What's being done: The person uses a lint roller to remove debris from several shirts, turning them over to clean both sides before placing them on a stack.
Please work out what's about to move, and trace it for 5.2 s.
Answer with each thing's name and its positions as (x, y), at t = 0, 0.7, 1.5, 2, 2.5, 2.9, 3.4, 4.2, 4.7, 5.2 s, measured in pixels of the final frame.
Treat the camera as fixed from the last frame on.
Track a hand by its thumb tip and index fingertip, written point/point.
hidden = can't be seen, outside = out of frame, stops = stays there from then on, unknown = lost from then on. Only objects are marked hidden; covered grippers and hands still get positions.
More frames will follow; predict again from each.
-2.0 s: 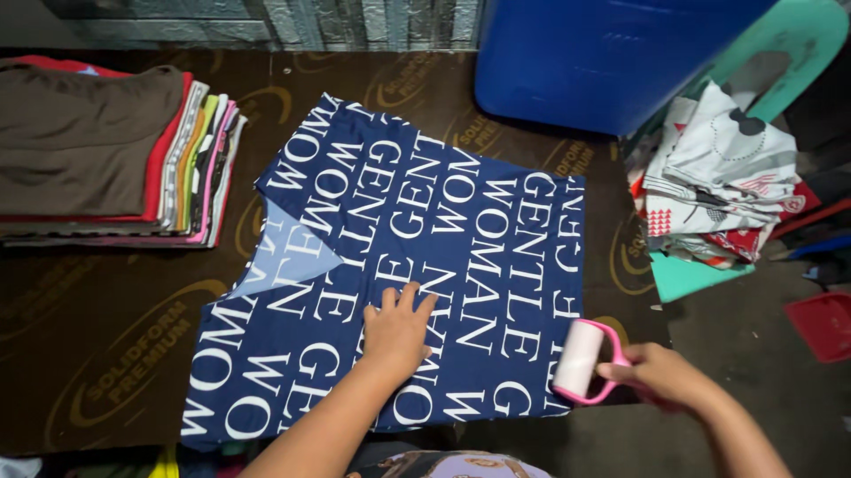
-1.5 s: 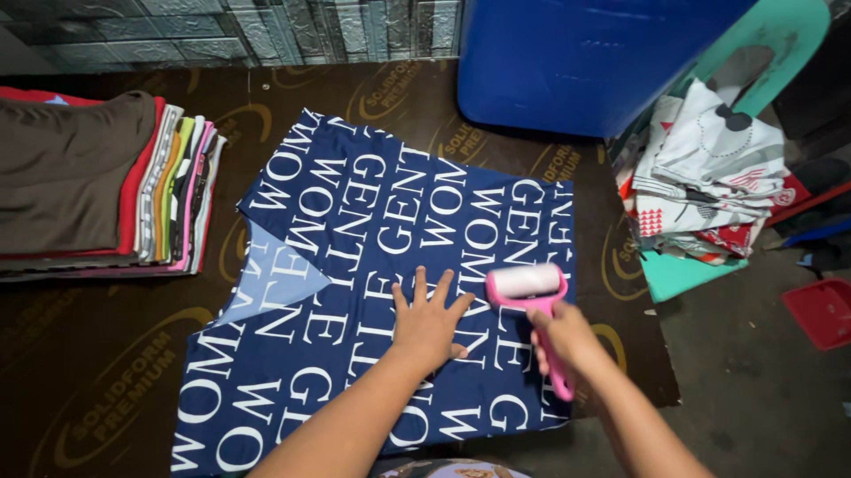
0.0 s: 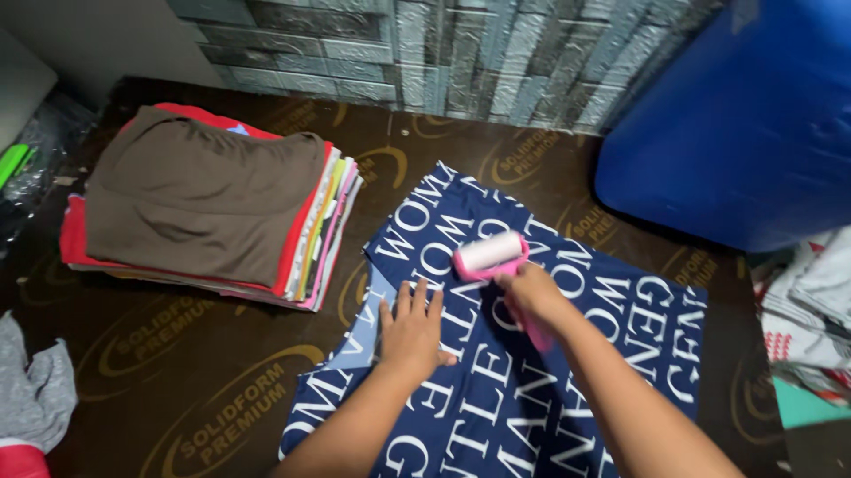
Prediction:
pink lint roller: (500, 274) (411, 190) (563, 227) (689, 375) (696, 423) (687, 429) stops
navy shirt with white lettering: (499, 345) (493, 304) (520, 324) (494, 362) (445, 376) (444, 367) (429, 355) (442, 356) stops
left hand: (453, 364)/(437, 289) (410, 301)/(381, 243) (507, 353)/(501, 290) (479, 356)/(483, 352) (385, 385)/(369, 361) (377, 354)/(373, 357) (487, 401)/(477, 394) (499, 392)/(487, 386) (489, 383)/(486, 385) (363, 328)/(385, 318)
right hand: (498, 275)/(505, 289) (417, 207)/(425, 220) (552, 241)/(552, 256) (648, 377)/(670, 389) (624, 411)/(644, 407) (543, 373)/(548, 379) (494, 394)/(493, 379) (499, 391)/(507, 371) (495, 399)/(508, 378) (642, 346)/(642, 350)

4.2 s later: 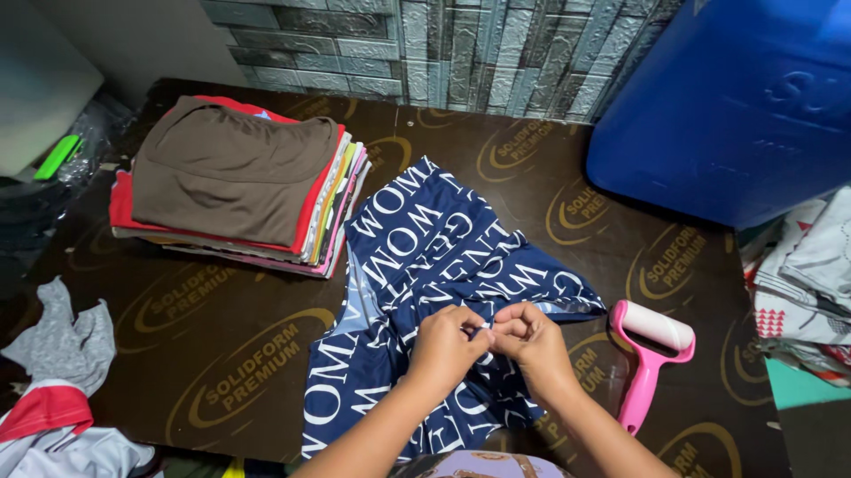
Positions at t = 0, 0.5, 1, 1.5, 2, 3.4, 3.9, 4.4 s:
navy shirt with white lettering: (439, 305) (440, 302) (446, 313) (443, 342) (438, 331) (468, 351) (479, 346) (453, 339)
left hand: (489, 334)/(478, 330) (481, 331)/(479, 334) (370, 289)/(389, 281) (370, 330)/(368, 321) (461, 343)/(462, 313) (458, 339)/(457, 317) (431, 321)/(447, 302) (434, 324)/(428, 296)
right hand: (490, 337)/(498, 321) (486, 344)/(498, 325) (625, 306)/(625, 309) (553, 351)/(562, 334) (517, 309)/(519, 305) (542, 298)/(528, 277) (566, 329)/(541, 313) (515, 343)/(534, 320)

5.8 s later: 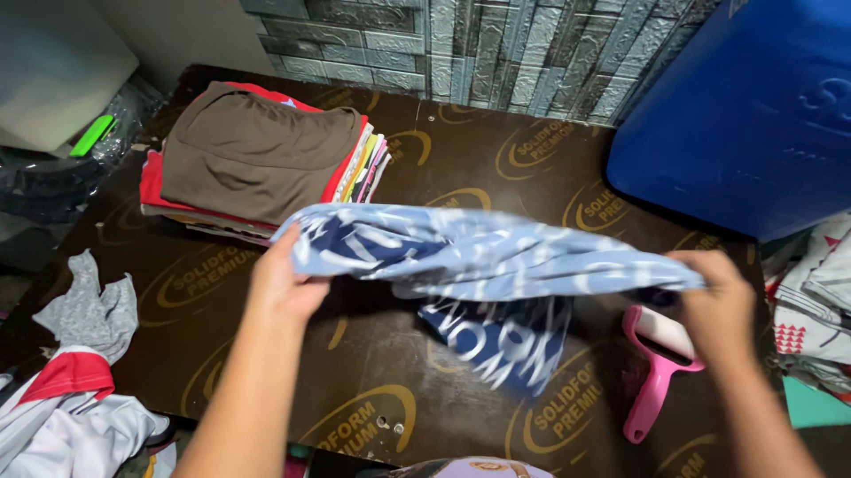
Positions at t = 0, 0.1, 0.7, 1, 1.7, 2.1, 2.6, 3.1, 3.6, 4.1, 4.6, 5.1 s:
navy shirt with white lettering: (485, 266) (480, 264) (472, 302) (470, 304) (488, 292) (488, 292) (497, 293) (501, 296) (497, 298) (500, 298) (498, 316) (470, 323)
left hand: (302, 228)/(314, 220) (293, 255)/(304, 247) (453, 318)/(445, 311) (445, 340)/(442, 342) (460, 271)/(475, 280) (460, 272)/(473, 275) (460, 278)/(475, 281) (506, 277)/(514, 279) (507, 284)/(500, 255) (531, 301)/(520, 252) (412, 306)/(407, 270) (368, 299)/(375, 297)
right hand: (685, 283)/(673, 268) (681, 298)/(669, 286) (501, 319)/(509, 304) (569, 232)/(567, 234) (528, 266)/(543, 221) (516, 293)/(507, 276) (534, 339)/(523, 325) (507, 314)/(502, 301) (528, 302)/(510, 307) (508, 306)/(483, 314) (562, 305)/(593, 260) (541, 321)/(541, 287)

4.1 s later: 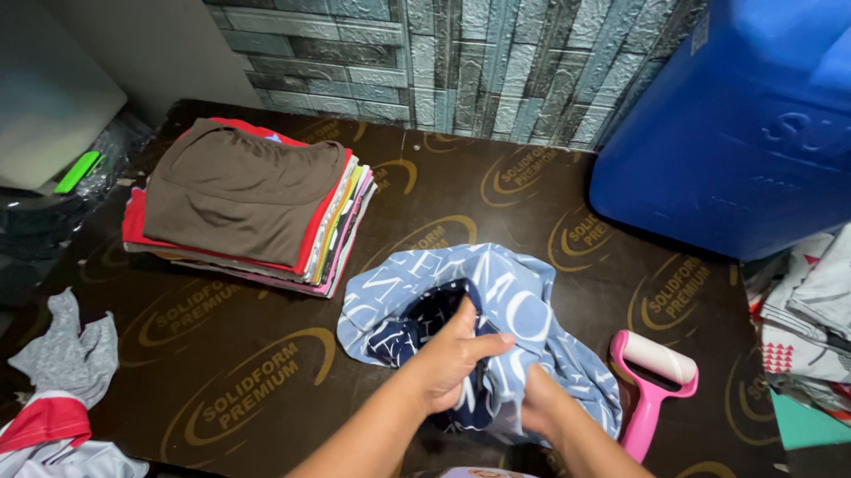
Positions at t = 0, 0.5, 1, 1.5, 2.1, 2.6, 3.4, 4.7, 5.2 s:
navy shirt with white lettering: (481, 332) (483, 346) (458, 337) (396, 351) outside outside outside stops
brown shirt: (245, 189) (245, 189) (245, 189) (245, 189) (245, 189) (245, 189) (215, 177) (478, 349) (491, 355)
left hand: (507, 339)/(496, 287) (394, 342)/(388, 305) (344, 341)/(352, 338) (222, 467)/(238, 448) outside outside (204, 272)/(203, 260) (431, 243)/(431, 234) (471, 405)/(472, 363)
right hand: (489, 341)/(465, 349) (545, 337)/(572, 290) (524, 354)/(523, 318) (385, 399)/(367, 370) outside outside (257, 261)/(237, 242) (599, 339)/(604, 343) (633, 404)/(644, 402)

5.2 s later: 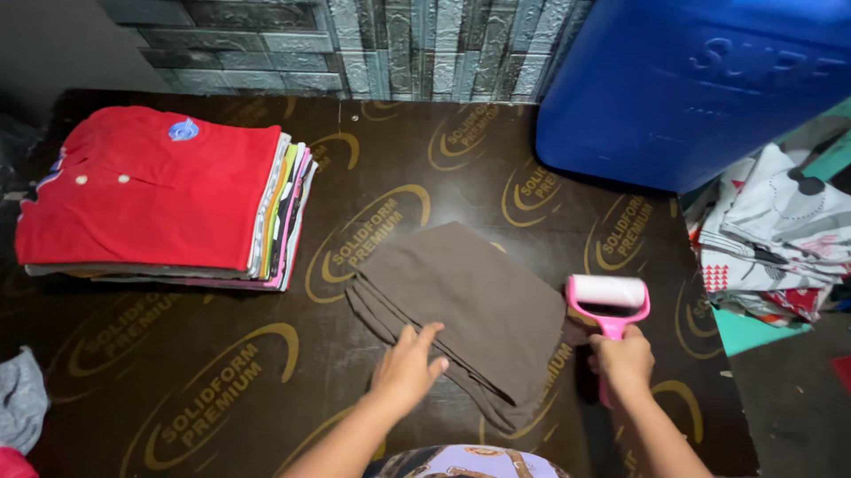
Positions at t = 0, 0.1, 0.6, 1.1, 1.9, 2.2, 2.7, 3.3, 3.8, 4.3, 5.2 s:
pink lint roller: (610, 319) (587, 306) (492, 299) (669, 306) (581, 317) (607, 168) (674, 271) (553, 305) (523, 319) (425, 356) (555, 310)
brown shirt: (459, 316) (455, 311) (445, 276) (489, 296) (447, 301) (472, 220) (484, 209) (474, 239) (473, 268) (470, 269) (461, 274)
left hand: (445, 368)/(440, 328) (438, 356)/(436, 316) (408, 313)/(406, 288) (418, 351)/(409, 300) (373, 354)/(372, 348) (366, 150)/(364, 140) (351, 307)/(352, 298) (405, 323)/(411, 290) (393, 387)/(388, 354) (367, 407)/(357, 319) (376, 348)/(366, 305)
right hand: (594, 337)/(604, 333) (573, 335)/(580, 319) (493, 323)/(496, 308) (646, 323)/(650, 323) (578, 337)/(566, 319) (593, 196)/(595, 185) (634, 301)/(642, 289) (565, 327)/(562, 307) (528, 348)/(531, 328) (428, 356)/(444, 355) (566, 312)/(566, 324)

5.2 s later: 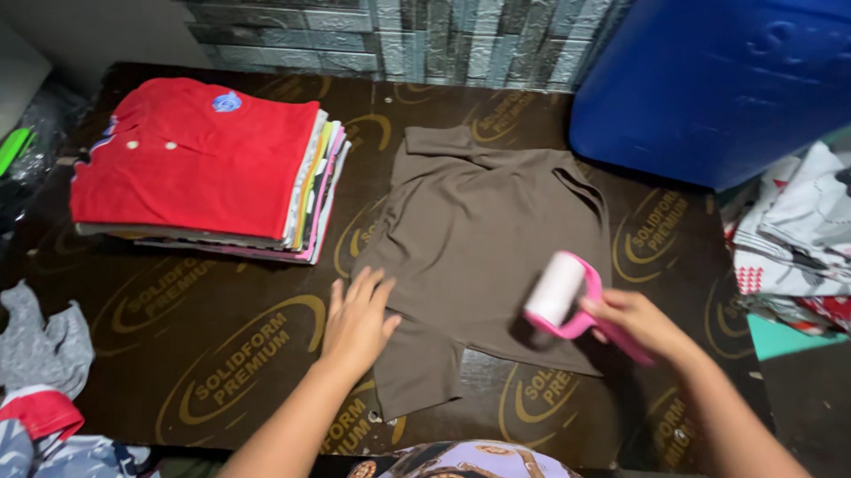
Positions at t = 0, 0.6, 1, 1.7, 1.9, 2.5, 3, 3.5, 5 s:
pink lint roller: (578, 303) (522, 329) (440, 303) (619, 340) (619, 306) (575, 193) (481, 206) (442, 201) (762, 39)
brown shirt: (485, 259) (479, 297) (476, 296) (477, 296) (477, 288) (474, 260) (470, 250) (473, 233) (489, 137)
left hand: (397, 324)/(391, 281) (391, 353)/(375, 288) (375, 353)/(363, 280) (368, 348)/(359, 276) (421, 329)/(420, 265) (477, 327)/(493, 258) (448, 286)/(434, 225) (407, 233)/(392, 196) outside
right hand: (589, 305)/(588, 318) (529, 332)/(541, 349) (443, 303)/(455, 311) (626, 339)/(632, 357) (626, 313)/(618, 318) (569, 191)/(568, 199) (477, 212)/(482, 219) (438, 203)/(444, 210) (692, 75)/(709, 42)

